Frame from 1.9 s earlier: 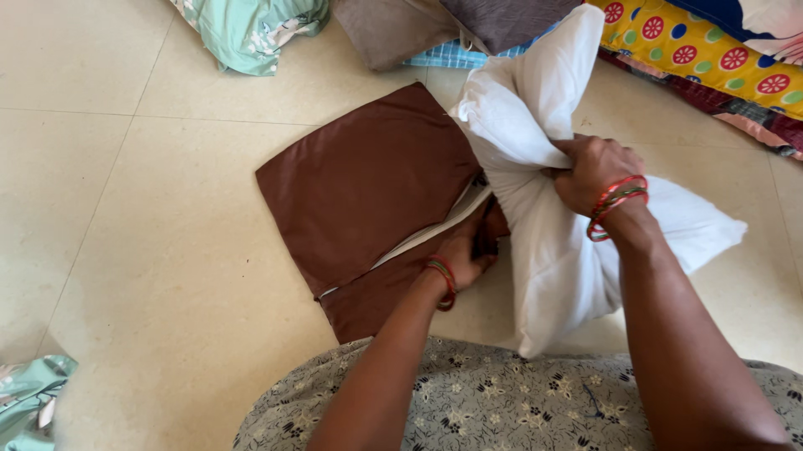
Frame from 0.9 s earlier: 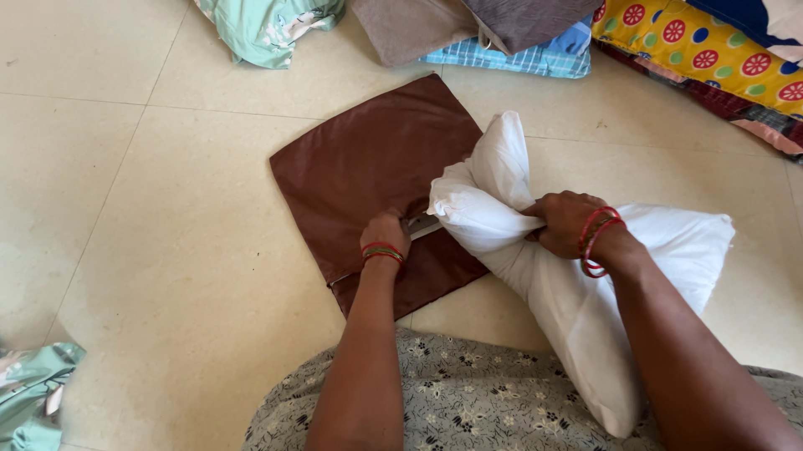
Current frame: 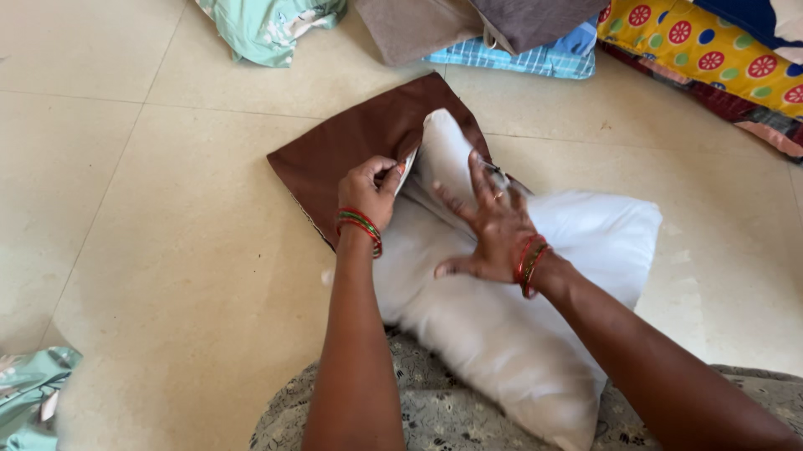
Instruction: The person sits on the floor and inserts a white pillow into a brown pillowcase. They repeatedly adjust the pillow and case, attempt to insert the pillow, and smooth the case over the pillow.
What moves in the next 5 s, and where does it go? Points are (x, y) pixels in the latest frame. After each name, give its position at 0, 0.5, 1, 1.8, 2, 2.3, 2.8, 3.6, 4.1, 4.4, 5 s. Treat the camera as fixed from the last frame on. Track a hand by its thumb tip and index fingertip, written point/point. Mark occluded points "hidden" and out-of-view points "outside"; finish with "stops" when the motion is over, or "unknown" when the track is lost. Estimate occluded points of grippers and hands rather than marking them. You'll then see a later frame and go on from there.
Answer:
white pillow: (502, 282) (480, 269) (480, 277) (521, 276) (526, 270) (539, 271) (546, 256) (536, 247) (492, 260) (489, 253) (486, 254)
brown pillowcase: (383, 163) (374, 154) (384, 153) (407, 171) (415, 170) (429, 164) (449, 155) (451, 154) (422, 155) (419, 150) (414, 153)
left hand: (398, 166)/(395, 167) (411, 192)/(394, 180) (412, 175)/(403, 180) (367, 251)/(350, 225) (357, 271)/(347, 251) (370, 248)/(369, 232) (384, 228)/(387, 228) (412, 262)/(409, 257) (351, 251)/(345, 252) (385, 253)/(348, 219) (382, 231)/(369, 186)
right hand: (438, 270)/(437, 183) (444, 172)/(454, 123) (475, 187)/(480, 184) (395, 301)/(393, 256) (423, 270)/(414, 235) (440, 264)/(427, 230) (435, 238)/(427, 217) (432, 242)/(437, 228) (477, 216)/(482, 194) (542, 214)/(587, 184) (545, 204)/(572, 194)

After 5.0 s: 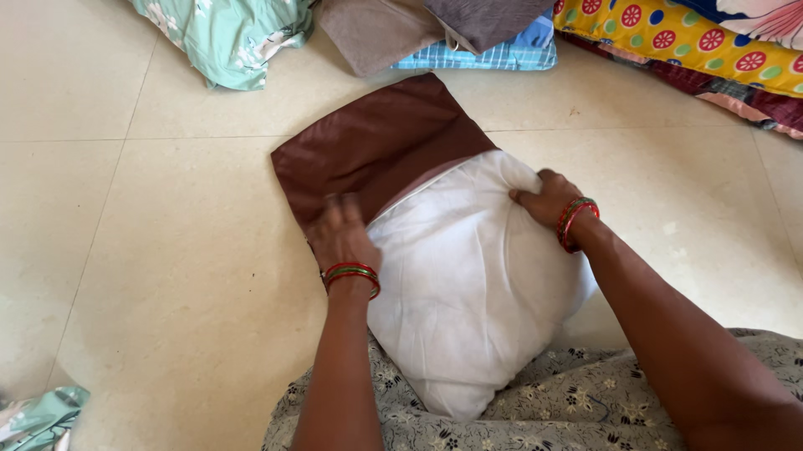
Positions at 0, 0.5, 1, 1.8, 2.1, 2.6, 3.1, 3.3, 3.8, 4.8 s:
white pillow: (464, 251) (455, 257) (451, 257) (471, 238) (473, 233) (461, 232) (450, 233) (451, 229) (427, 248) (445, 246)
brown pillowcase: (380, 160) (370, 168) (371, 166) (397, 151) (401, 147) (400, 150) (393, 151) (391, 148) (362, 163) (377, 161)
left hand: (358, 239)/(340, 197) (388, 252)/(403, 216) (375, 230)/(352, 214) (348, 226)/(340, 225) (355, 235)/(341, 220) (352, 265)/(346, 262) (376, 262)/(365, 214) (359, 259)/(359, 219) (367, 225)/(356, 188) (450, 199)/(450, 172)
right hand: (514, 196)/(540, 183) (491, 204)/(519, 188) (505, 186)/(519, 179) (374, 284)/(377, 228) (385, 252)/(386, 232) (366, 232)/(376, 220) (493, 193)/(517, 163) (509, 187)/(540, 181) (471, 218)/(461, 182) (484, 184)/(510, 163)

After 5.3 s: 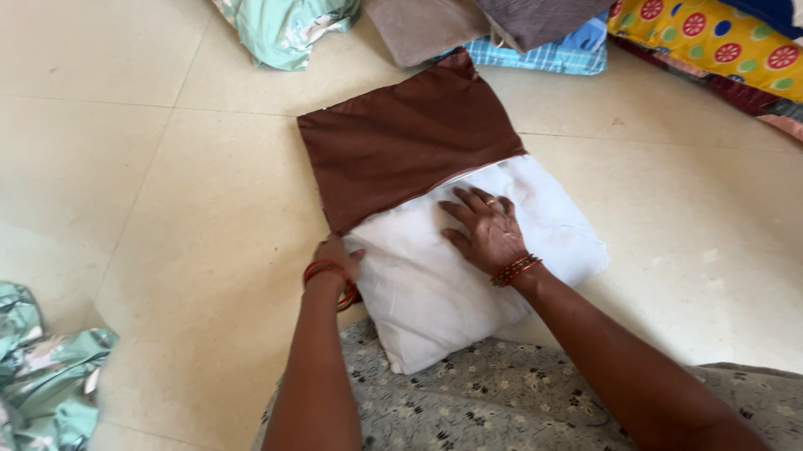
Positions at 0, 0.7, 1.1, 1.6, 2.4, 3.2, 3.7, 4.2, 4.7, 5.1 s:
white pillow: (439, 232) (499, 210) (499, 210) (492, 206) (468, 218) (397, 238) (389, 235) (407, 217) (447, 219) (483, 207)
brown pillowcase: (404, 144) (446, 139) (445, 140) (441, 142) (426, 141) (364, 159) (355, 167) (381, 148) (410, 146) (433, 140)
left hand: (361, 250)/(335, 235) (401, 227)/(385, 213) (392, 237)/(384, 218) (398, 249)/(396, 248) (415, 220)/(405, 193) (420, 208)/(416, 176) (426, 207)/(434, 188) (429, 217)/(432, 190) (382, 224)/(343, 212) (408, 210)/(377, 197)
right hand: (453, 232)/(453, 203) (421, 262)/(433, 212) (424, 238)/(424, 218) (412, 224)/(417, 210) (523, 200)/(582, 179) (456, 240)/(458, 204) (457, 227)/(467, 200) (485, 213)/(532, 182) (530, 201)/(556, 167) (400, 284)/(423, 214)

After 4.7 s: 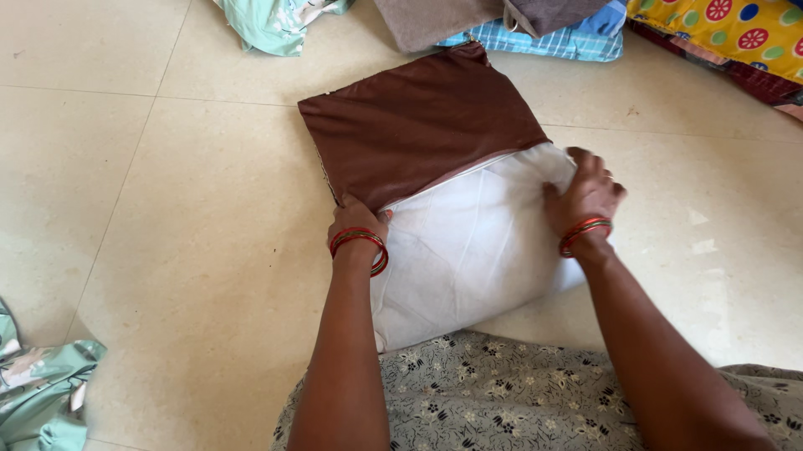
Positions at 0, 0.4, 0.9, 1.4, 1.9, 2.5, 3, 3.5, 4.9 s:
white pillow: (458, 207) (500, 194) (516, 188) (505, 172) (479, 184) (509, 204) (553, 238) (588, 217) (483, 205)
brown pillowcase: (418, 129) (443, 123) (450, 126) (438, 125) (425, 123) (468, 128) (512, 160) (560, 103) (454, 130)
left hand: (389, 213)/(345, 200) (417, 197)/(382, 184) (416, 235)/(385, 208) (415, 245)/(412, 233) (393, 231)/(378, 222) (431, 234)/(378, 194) (450, 245)/(396, 200) (467, 235)/(403, 184) (557, 125)/(553, 125)
right hand: (545, 187)/(572, 151) (412, 276)/(435, 202) (466, 229)/(459, 211) (439, 204)/(440, 199) (506, 203)/(553, 148) (602, 211)/(623, 215) (677, 240)/(695, 212) (774, 219)/outside (570, 189)/(562, 160)

